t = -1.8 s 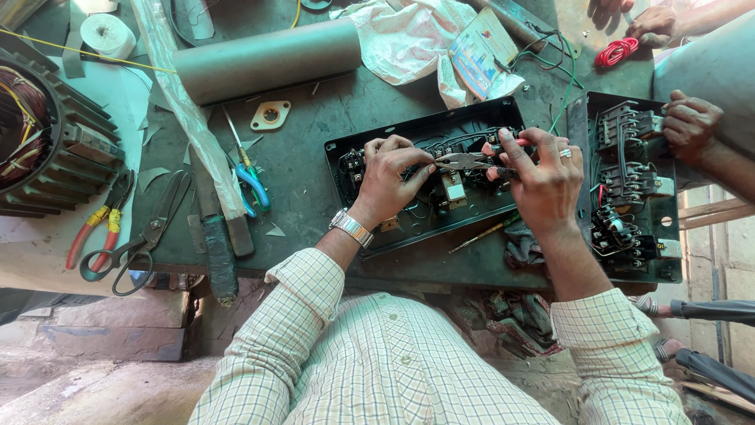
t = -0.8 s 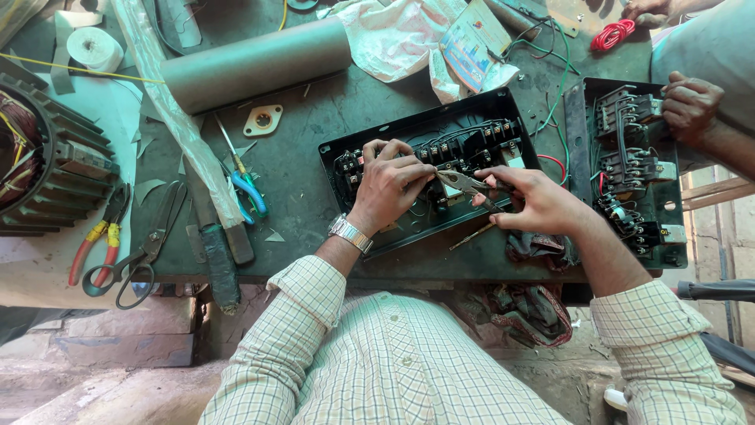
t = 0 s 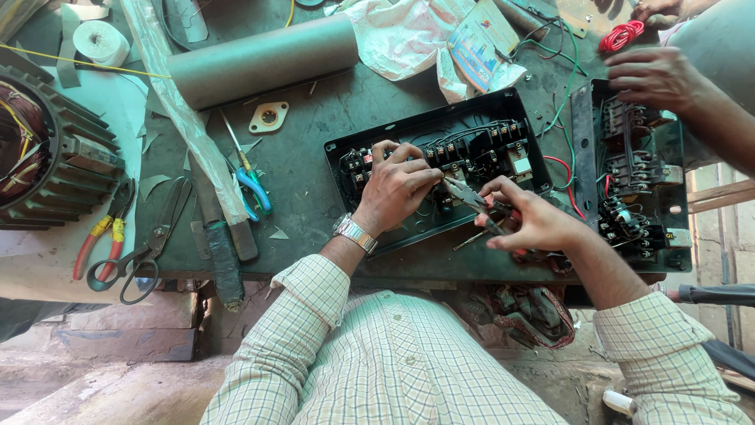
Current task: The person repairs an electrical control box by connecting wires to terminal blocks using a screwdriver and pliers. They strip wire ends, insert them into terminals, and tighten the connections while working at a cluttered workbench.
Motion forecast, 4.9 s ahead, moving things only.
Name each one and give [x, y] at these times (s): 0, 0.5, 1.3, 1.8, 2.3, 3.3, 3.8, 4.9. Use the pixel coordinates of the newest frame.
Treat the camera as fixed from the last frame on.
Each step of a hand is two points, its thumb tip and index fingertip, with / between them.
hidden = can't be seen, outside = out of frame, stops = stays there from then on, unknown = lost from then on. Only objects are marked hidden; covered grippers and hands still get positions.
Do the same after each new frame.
red-handled combination pliers: [488, 210] [484, 213] [484, 212] [486, 218] [502, 200] [491, 185] [491, 199] [487, 178]
right hand: [490, 247]/[479, 198] [487, 223]/[471, 204] [488, 233]/[472, 198] [501, 219]/[463, 209] [506, 216]/[491, 187] [514, 194]/[499, 157] [498, 220]/[488, 202] [506, 177]/[505, 150]

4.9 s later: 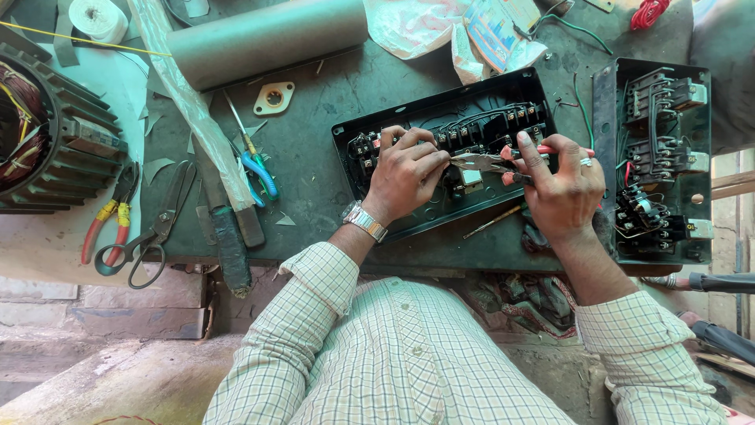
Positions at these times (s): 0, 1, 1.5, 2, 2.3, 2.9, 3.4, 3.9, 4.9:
red-handled combination pliers: [503, 164] [522, 162] [509, 163] [508, 164] [502, 184] [547, 181] [561, 228] [551, 219] [551, 219]
left hand: [449, 162]/[449, 155] [443, 167]/[450, 161] [449, 164]/[454, 157] [447, 165]/[451, 160] [444, 168]/[451, 162] [446, 160]/[448, 150] [440, 153]/[443, 143] [431, 157]/[430, 142] [394, 153]/[388, 144]
right hand: [522, 162]/[522, 134] [526, 180]/[536, 134] [510, 169]/[532, 128] [512, 172]/[536, 138] [499, 204]/[503, 193] [547, 189]/[535, 178] [534, 235]/[579, 202] [495, 206]/[500, 186] [406, 144]/[406, 138]

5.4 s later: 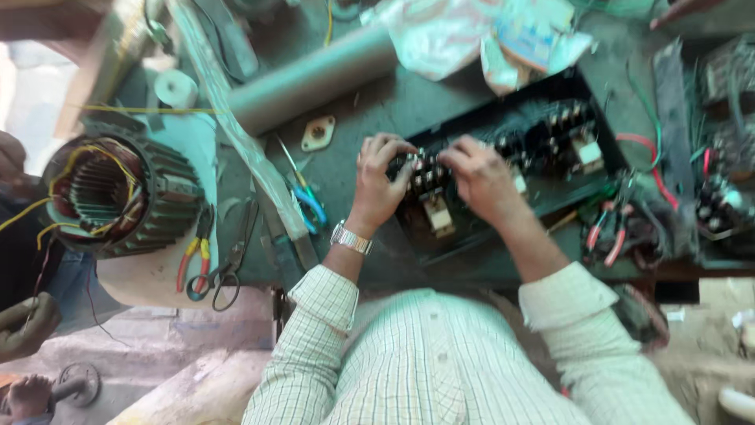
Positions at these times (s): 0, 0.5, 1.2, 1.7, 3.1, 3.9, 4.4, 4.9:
green-handled screwdriver: [571, 216] [571, 216] [571, 216] [571, 216] [541, 142] [473, 144] [458, 144] [450, 142]
left hand: [415, 165]/[412, 153] [422, 179]/[420, 167] [434, 181]/[430, 168] [438, 189]/[435, 165] [456, 209]/[439, 169] [450, 205]/[441, 171] stops
right hand: [454, 165]/[442, 159] [460, 163]/[450, 161] [448, 171]/[450, 170] [445, 169]/[450, 165] [544, 157]/[635, 137] [465, 149]/[504, 109] [450, 151]/[478, 111] [469, 144]/[472, 107]

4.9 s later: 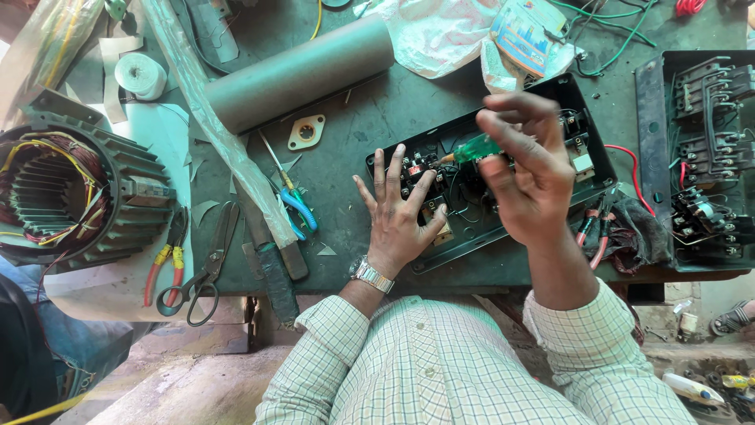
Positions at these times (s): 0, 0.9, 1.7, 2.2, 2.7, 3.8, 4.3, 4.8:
green-handled screwdriver: [462, 153] [496, 161] [509, 206] [515, 199] [514, 197] [508, 192] [511, 196] [514, 194]
right hand: [484, 157]/[490, 119] [487, 152]/[490, 133] [448, 167]/[456, 168] [443, 168]/[452, 167] [438, 173]/[447, 169] [437, 173]/[444, 174] [442, 171]/[445, 162] [453, 170]/[454, 165]

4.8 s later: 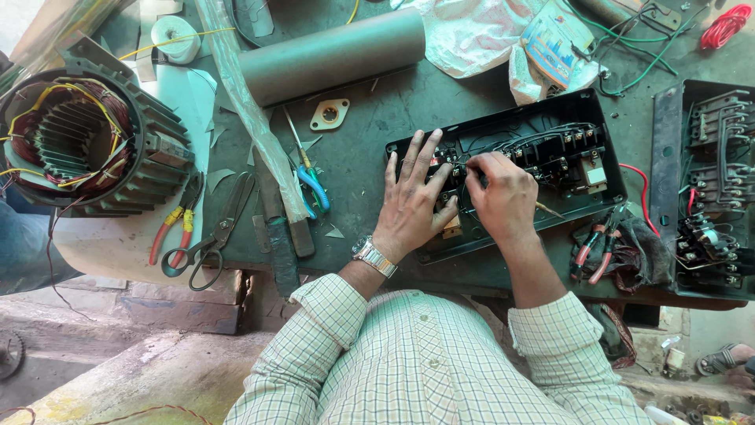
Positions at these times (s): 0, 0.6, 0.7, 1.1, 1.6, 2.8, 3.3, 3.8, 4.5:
green-handled screwdriver: [525, 198] [533, 190] [538, 189] [534, 181] [529, 165] [480, 155] [480, 160] [479, 169] [480, 169]
right hand: [467, 169]/[469, 164] [472, 171]/[467, 163] [475, 174]/[464, 164] [474, 171]/[457, 168] [470, 158]/[458, 159] [459, 159]/[465, 154] [459, 156]/[464, 152] [461, 161]/[460, 154] [463, 162]/[463, 156]

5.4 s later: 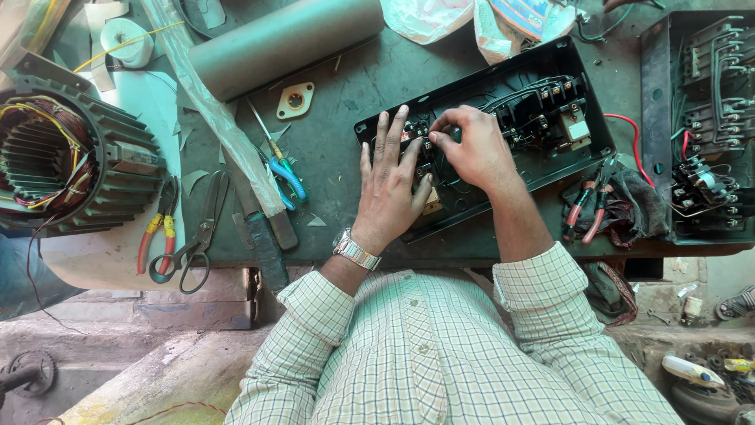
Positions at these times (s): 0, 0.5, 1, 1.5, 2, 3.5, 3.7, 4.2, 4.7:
green-handled screwdriver: [455, 135] [502, 169] [504, 181] [497, 172] [500, 177] [510, 193] [511, 192] [509, 186] [513, 191]
left hand: [429, 179]/[420, 139] [429, 181]/[420, 140] [429, 183]/[421, 140] [427, 176]/[417, 142] [428, 171]/[415, 143] [435, 172]/[426, 147] [438, 171]/[427, 144] [437, 175]/[430, 140] [420, 167]/[420, 148]

